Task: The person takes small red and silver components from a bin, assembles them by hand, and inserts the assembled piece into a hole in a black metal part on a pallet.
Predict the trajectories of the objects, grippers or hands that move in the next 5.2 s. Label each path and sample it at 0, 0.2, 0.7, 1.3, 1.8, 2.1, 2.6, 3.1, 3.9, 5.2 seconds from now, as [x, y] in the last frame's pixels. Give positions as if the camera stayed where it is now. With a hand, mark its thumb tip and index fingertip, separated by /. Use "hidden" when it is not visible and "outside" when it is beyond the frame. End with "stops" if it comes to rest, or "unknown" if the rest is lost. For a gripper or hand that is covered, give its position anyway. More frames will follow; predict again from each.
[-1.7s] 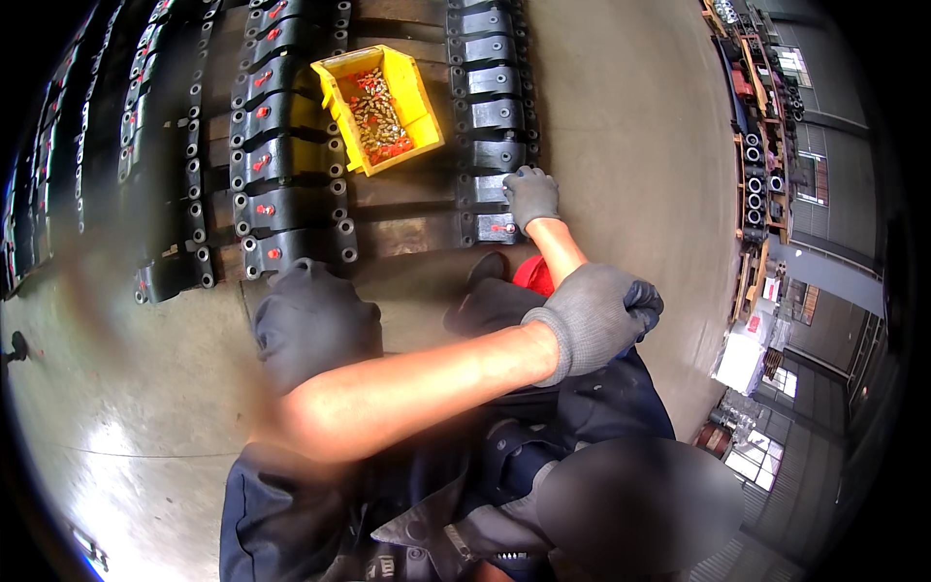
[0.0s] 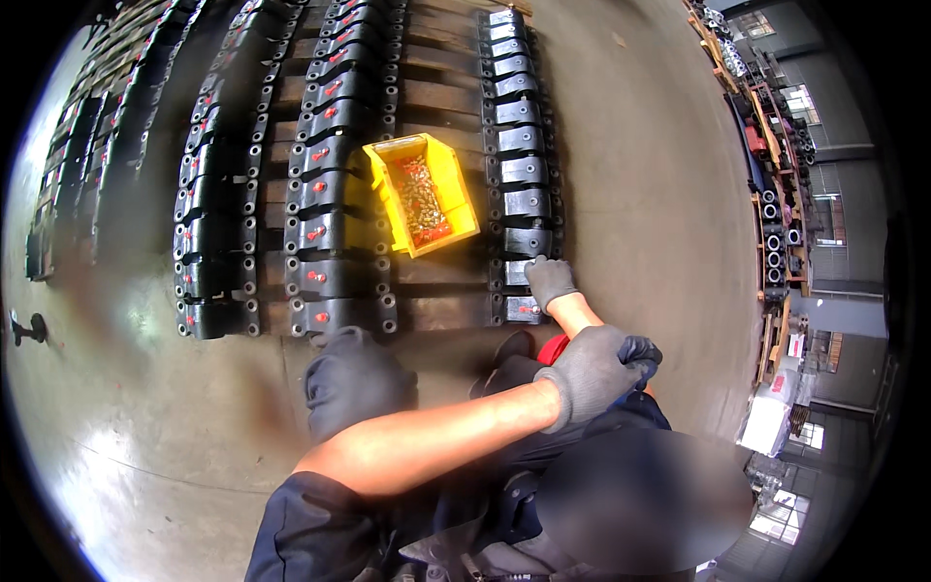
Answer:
left hand: [648, 380]/[644, 381] [649, 369]/[649, 368] [650, 364]/[654, 363] [650, 369]/[643, 369] [647, 366]/[641, 365] [647, 362]/[642, 363] [645, 370]/[639, 377] [650, 363]/[651, 357] [652, 355]/[649, 364] [630, 249]/[636, 274]
right hand: [536, 276]/[536, 273] [538, 276]/[538, 273] [536, 271]/[539, 271] [532, 273]/[538, 261] [536, 272]/[536, 268] [538, 271]/[538, 267] [538, 277]/[543, 278] [528, 271]/[536, 267] [517, 255]/[536, 258] [487, 203]/[485, 201]

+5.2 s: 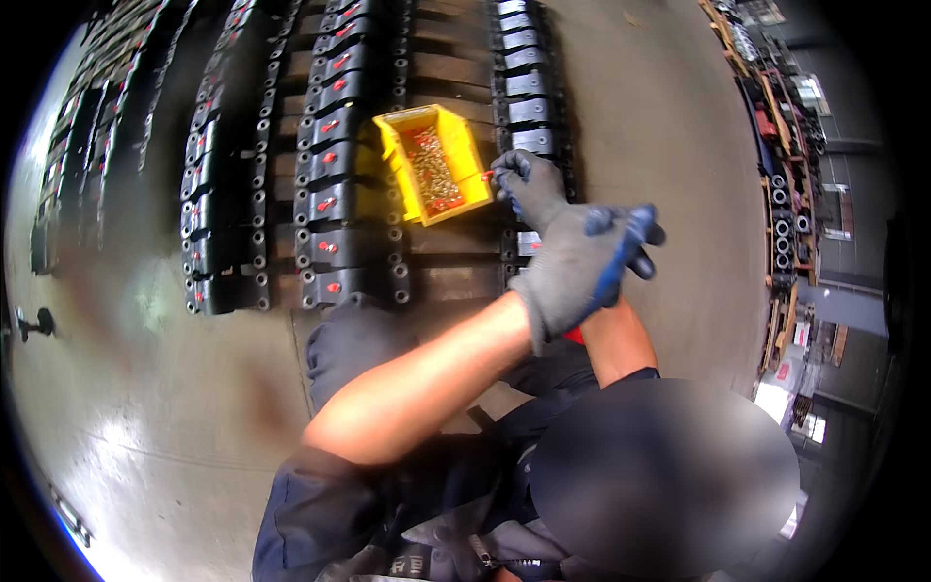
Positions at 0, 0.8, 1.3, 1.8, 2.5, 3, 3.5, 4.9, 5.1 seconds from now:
red plastic cap with loop: [489, 175] [631, 215] [576, 152] [589, 143] [659, 210] [628, 161] [613, 154] [631, 199] [622, 207]
left hand: [647, 212]/[653, 238] [629, 219]/[630, 247] [561, 160]/[602, 169] [571, 155]/[616, 167] [639, 209]/[663, 245] [608, 169]/[642, 206] [584, 163]/[622, 197] [629, 210]/[621, 230] [613, 224]/[608, 219]
right hand: [500, 170]/[497, 169] [643, 216]/[638, 201] [679, 242]/[671, 228] [678, 230]/[671, 210] [437, 160]/[440, 159] [430, 157]/[431, 158] [433, 157]/[433, 150] [642, 216]/[657, 202] [641, 214]/[649, 189]

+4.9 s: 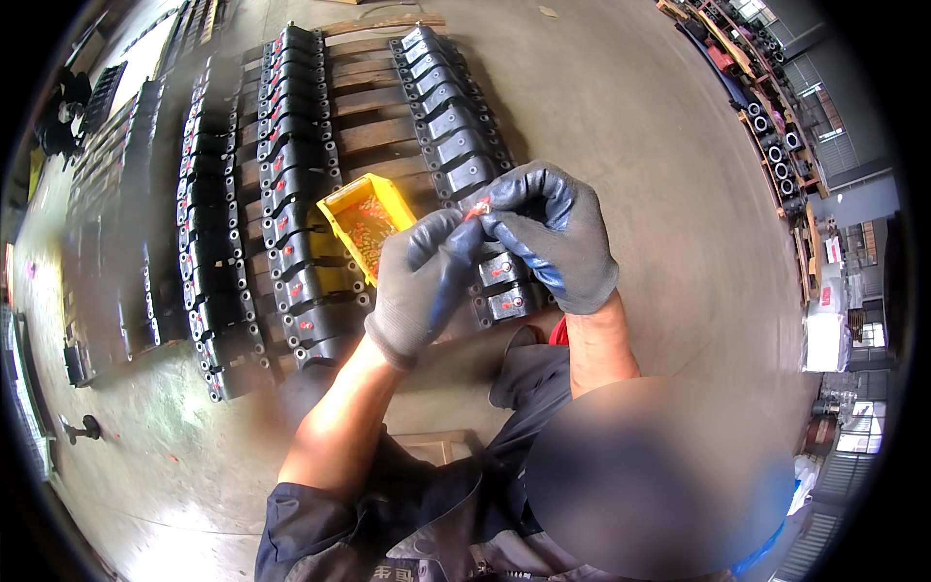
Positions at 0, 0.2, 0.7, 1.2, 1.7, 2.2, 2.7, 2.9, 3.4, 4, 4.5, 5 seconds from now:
red plastic cap with loop: [476, 212] [475, 223] [477, 233] [481, 234] [485, 227] hidden hidden hidden [495, 218] [498, 219] [507, 218] [515, 215]
small silver grease fitting: [484, 202] [484, 211] [479, 228] [484, 229] [487, 222] hidden hidden hidden [500, 207] [504, 206] [517, 199] [530, 194]
left hand: [476, 224]/[483, 245] [473, 243]/[472, 239] [467, 256]/[472, 247] [486, 255]/[474, 254] [487, 256]/[480, 249] [486, 257]/[480, 251] [497, 249]/[486, 243] [499, 247]/[488, 239] [484, 253]/[473, 241] [492, 251]/[480, 240] [500, 245]/[487, 241] [505, 243]/[493, 237]
right hand: [494, 223]/[501, 203] [495, 221]/[493, 193] [485, 235]/[472, 211] [488, 240]/[479, 219] [492, 230]/[484, 216] [497, 226]/[493, 216] [506, 216]/[499, 209] [509, 211]/[499, 202] [499, 213]/[486, 204] [509, 210]/[491, 201] [525, 204]/[506, 192] [539, 201]/[518, 186]

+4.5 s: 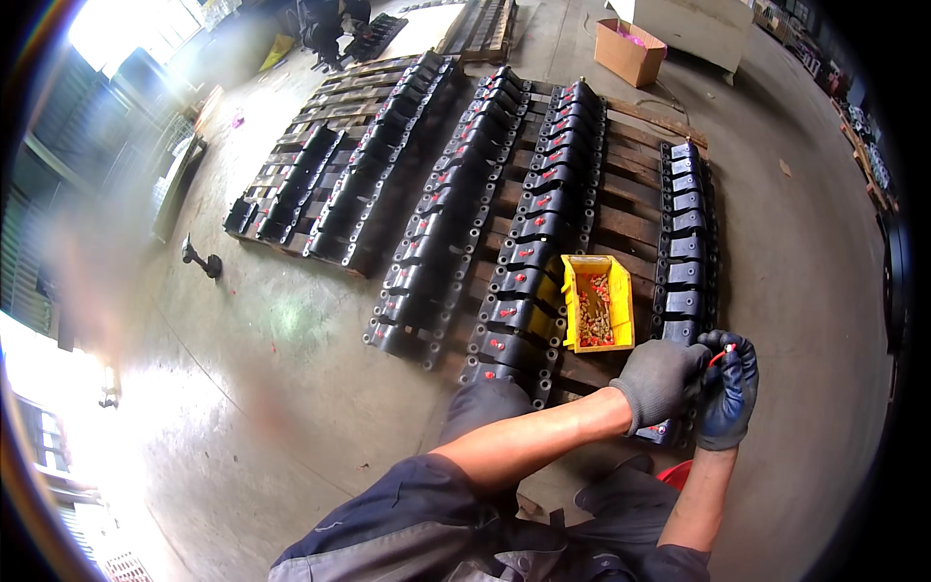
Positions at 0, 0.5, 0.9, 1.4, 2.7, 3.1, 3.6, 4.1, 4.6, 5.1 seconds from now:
red plastic cap with loop: [717, 358] [722, 359] [734, 361] [737, 362] hidden hidden hidden hidden hidden hidden
small silver grease fitting: [730, 348] [740, 349] [745, 350] [749, 349] [700, 357] hidden hidden hidden hidden hidden
left hand: [702, 375]/[695, 367] [706, 376]/[700, 367] [708, 376]/[706, 366] [703, 383]/[696, 375] [701, 473]/[695, 470] [701, 471]/[703, 465] [709, 464]/[709, 458] [715, 457]/[714, 453] stops
right hand: [734, 354]/[726, 338] [742, 356]/[735, 338] [747, 356]/[743, 341] [749, 356]/[745, 340] [702, 363]/[701, 357] [681, 374]/[684, 370] stops

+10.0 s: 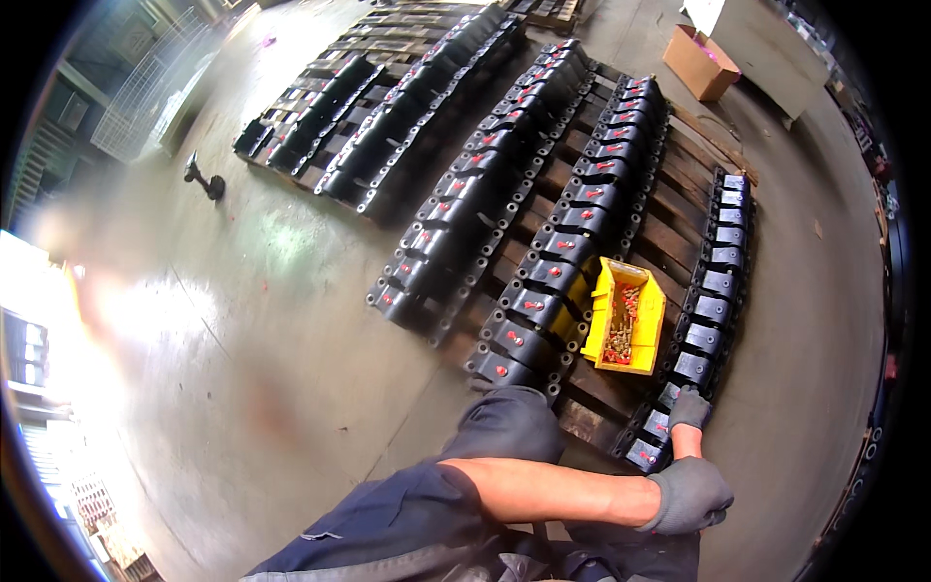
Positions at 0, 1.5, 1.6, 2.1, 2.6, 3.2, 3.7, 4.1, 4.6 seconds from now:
red plastic cap with loop: hidden [708, 420] [709, 419] [713, 414] [720, 411] [745, 404] [748, 423] [753, 444] [760, 444]
red plastic cap with loop: hidden [713, 411] [714, 412] [713, 418] [720, 421] [710, 444] [721, 424] [726, 443] [722, 446]
left hand: [710, 518]/[704, 515] [717, 337]/[763, 369] [718, 338]/[763, 368] [725, 355]/[758, 378] [730, 364]/[762, 385] [743, 417]/[756, 420] [738, 430]/[733, 447] [744, 453]/[734, 467] [742, 454]/[738, 470]
right hand: [686, 394]/[688, 398] [751, 445]/[753, 430] [721, 446]/[735, 428] [708, 441]/[722, 431] [716, 442]/[726, 438] [739, 436]/[750, 431] [754, 439]/[751, 422] [763, 441]/[755, 431] [680, 359]/[673, 358]

